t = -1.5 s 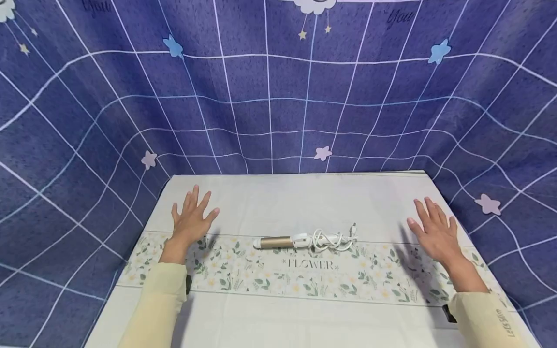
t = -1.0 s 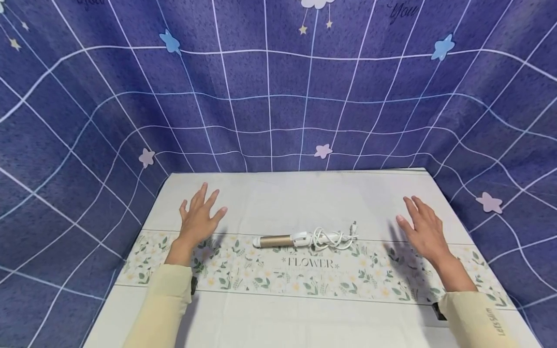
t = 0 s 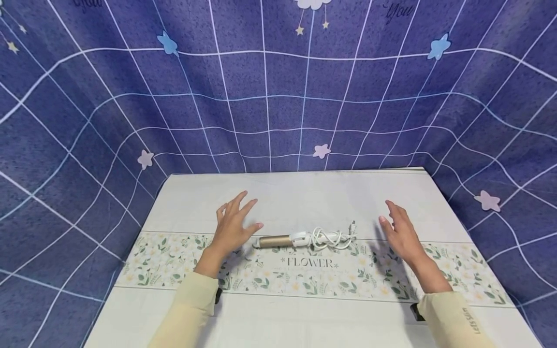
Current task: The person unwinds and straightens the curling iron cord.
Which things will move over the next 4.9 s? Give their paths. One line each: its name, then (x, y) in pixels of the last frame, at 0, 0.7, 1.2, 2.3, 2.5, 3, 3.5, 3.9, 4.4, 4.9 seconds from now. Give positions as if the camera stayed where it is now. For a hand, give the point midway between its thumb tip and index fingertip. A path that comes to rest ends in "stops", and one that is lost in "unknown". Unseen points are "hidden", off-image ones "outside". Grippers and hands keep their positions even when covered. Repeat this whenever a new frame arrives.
left hand: (253, 212) (271, 225) (276, 235) (279, 243) (279, 242) (278, 240) stops
right hand: (379, 208) (373, 209) (367, 211) (359, 214) (357, 215) (357, 215) (356, 215) (352, 216) stops

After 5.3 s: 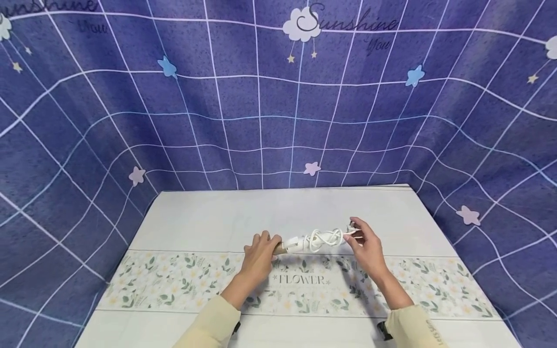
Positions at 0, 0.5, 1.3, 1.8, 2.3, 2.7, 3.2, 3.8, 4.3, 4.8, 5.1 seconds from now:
white and gold curling iron with cord: (298, 245) (298, 243) (299, 242) (298, 241) (299, 240) (299, 238) (298, 238) (298, 236) (298, 233) stops

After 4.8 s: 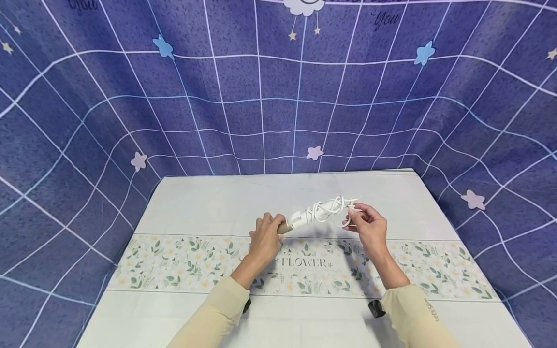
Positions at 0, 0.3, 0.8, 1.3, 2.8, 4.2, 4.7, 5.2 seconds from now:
white and gold curling iron with cord: (300, 218) (299, 217) (298, 216) (296, 219) (279, 216) (272, 227) (260, 221) (259, 213)
left hand: (278, 228) (278, 228) (276, 226) (274, 228) (258, 226) (247, 228) (236, 225) (236, 225)
right hand: (345, 207) (343, 207) (346, 207) (354, 203) (383, 192) (410, 187) (425, 187) (422, 195)

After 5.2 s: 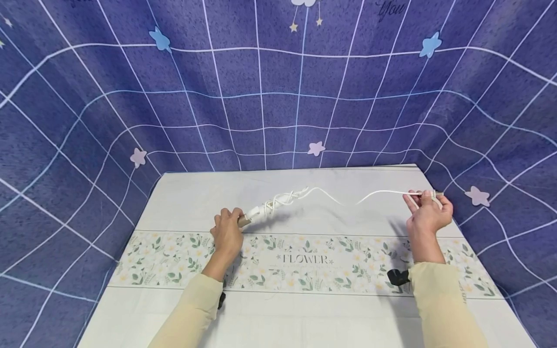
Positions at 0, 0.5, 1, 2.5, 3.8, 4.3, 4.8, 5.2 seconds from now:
left hand: (237, 222) (241, 220) (242, 220) (242, 219) (242, 218) (243, 217) stops
right hand: (425, 192) (419, 199) (408, 202) (397, 211) (401, 212) (402, 203) (375, 188) (352, 187)

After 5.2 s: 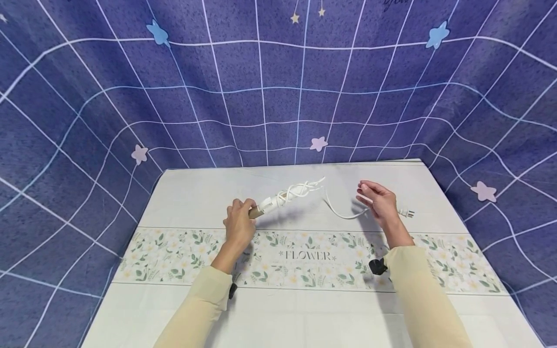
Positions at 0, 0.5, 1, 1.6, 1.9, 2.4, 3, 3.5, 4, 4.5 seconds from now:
white and gold curling iron with cord: (271, 203) (273, 204) (276, 204) (277, 206) (280, 211) (272, 207) (268, 208) (261, 209) (249, 205) (247, 203)
left hand: (249, 213) (252, 213) (255, 213) (255, 214) (256, 218) (250, 218) (245, 217) (238, 217) (228, 216) (226, 215)
right hand: (356, 184) (337, 184) (325, 186) (327, 184) (336, 179) (344, 177) (357, 174) (367, 171) (374, 173) (377, 175)

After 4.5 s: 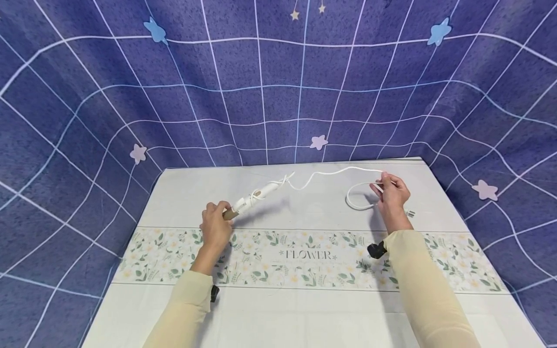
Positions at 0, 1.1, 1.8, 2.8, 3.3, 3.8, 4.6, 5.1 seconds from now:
white and gold curling iron with cord: (246, 203) (243, 200) (246, 199) (250, 199) (253, 200) (256, 199) (258, 202) (257, 207)
left hand: (226, 215) (225, 213) (227, 212) (231, 212) (234, 212) (237, 211) (237, 213) (234, 216)
right hand: (378, 174) (367, 176) (367, 174) (344, 169) (325, 172) (310, 182) (320, 178) (328, 165)

